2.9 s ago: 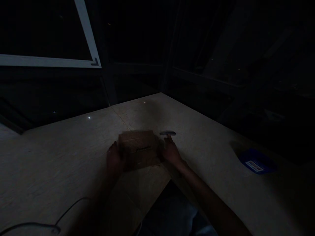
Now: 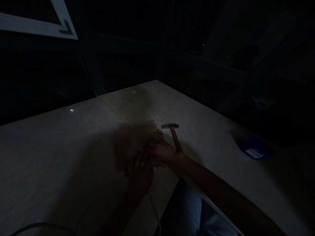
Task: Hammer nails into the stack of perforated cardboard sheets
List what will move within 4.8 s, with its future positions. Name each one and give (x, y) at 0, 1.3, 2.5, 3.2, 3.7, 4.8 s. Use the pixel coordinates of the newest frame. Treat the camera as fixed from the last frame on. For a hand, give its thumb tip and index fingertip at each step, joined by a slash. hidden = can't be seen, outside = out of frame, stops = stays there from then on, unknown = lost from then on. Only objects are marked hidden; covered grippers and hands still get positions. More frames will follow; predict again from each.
bunch of small dark nails: (150, 147) (151, 146) (164, 130) stops
left hand: (150, 166)/(152, 155) (150, 166)/(153, 156) (150, 165)/(153, 157) (150, 166)/(152, 159) (150, 166)/(152, 160) (128, 147)/(117, 136)
right hand: (149, 152)/(145, 151) (150, 145)/(149, 144) (165, 131)/(163, 126) (137, 152)/(140, 151) (140, 156)/(133, 155) (160, 142)/(159, 140)

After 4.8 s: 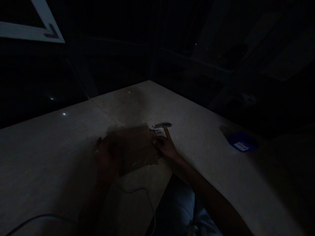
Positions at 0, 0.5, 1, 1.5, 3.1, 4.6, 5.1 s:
stack of brown cardboard sheets: (135, 149) (135, 150) (135, 152) (144, 150) (228, 163) (232, 165) (232, 165)
hammer with wooden handle: (169, 138) (169, 138) (169, 138) (169, 138) (169, 138) (174, 141) (171, 142)
right hand: (153, 141)/(152, 140) (150, 143)/(151, 140) (152, 145)/(153, 138) (166, 144)/(164, 134) unknown

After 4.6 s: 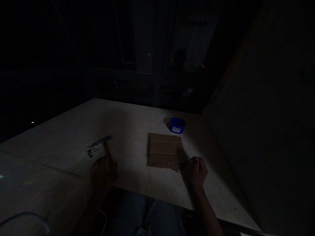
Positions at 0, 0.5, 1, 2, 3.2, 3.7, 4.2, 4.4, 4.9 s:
hammer with wooden handle: (108, 155) (110, 156) (110, 155) (109, 158) (108, 152) (129, 175) (185, 209) (186, 200) (191, 172)
small metal nail: hidden hidden hidden hidden (87, 155) (82, 151) (134, 163) (136, 174) (151, 151)
left hand: (118, 161)/(115, 155) (116, 167)/(113, 163) (116, 165)/(115, 165) (102, 169)/(102, 166) (86, 155)/(87, 157) (78, 154)/(82, 153) (128, 170)/(133, 169) (131, 177)/(135, 175) (149, 152)/(152, 153)
right hand: (195, 159)/(191, 160) (186, 159)/(185, 160) (188, 162)/(188, 164) (154, 170)/(156, 173) (110, 157)/(109, 152) (116, 192)/(124, 188) (175, 223)/(179, 221) (175, 201)/(179, 207) (184, 165)/(184, 168)

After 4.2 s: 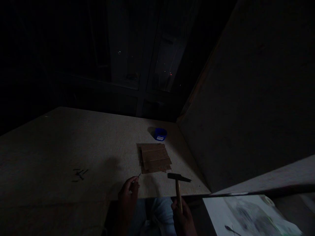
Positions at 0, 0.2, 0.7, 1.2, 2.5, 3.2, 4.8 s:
hammer with wooden handle: (179, 195) (179, 190) (178, 171) (170, 166) (169, 166) hidden (169, 166)
small metal nail: (139, 176) (140, 184) (148, 162) hidden (151, 157) stops
left hand: (136, 182)/(137, 180) (138, 187)/(139, 185) (148, 164)/(148, 164) unknown
right hand: (175, 205)/(176, 205) (173, 192)/(174, 196) (173, 168)/(173, 170) (167, 159)/(164, 157) (168, 161)/(166, 159) unknown

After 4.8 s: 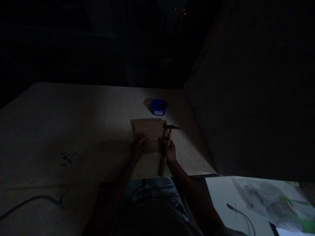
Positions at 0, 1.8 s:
hammer with wooden handle: (166, 146) (157, 152)
right hand: (164, 140)/(163, 138) (156, 154)/(155, 154)

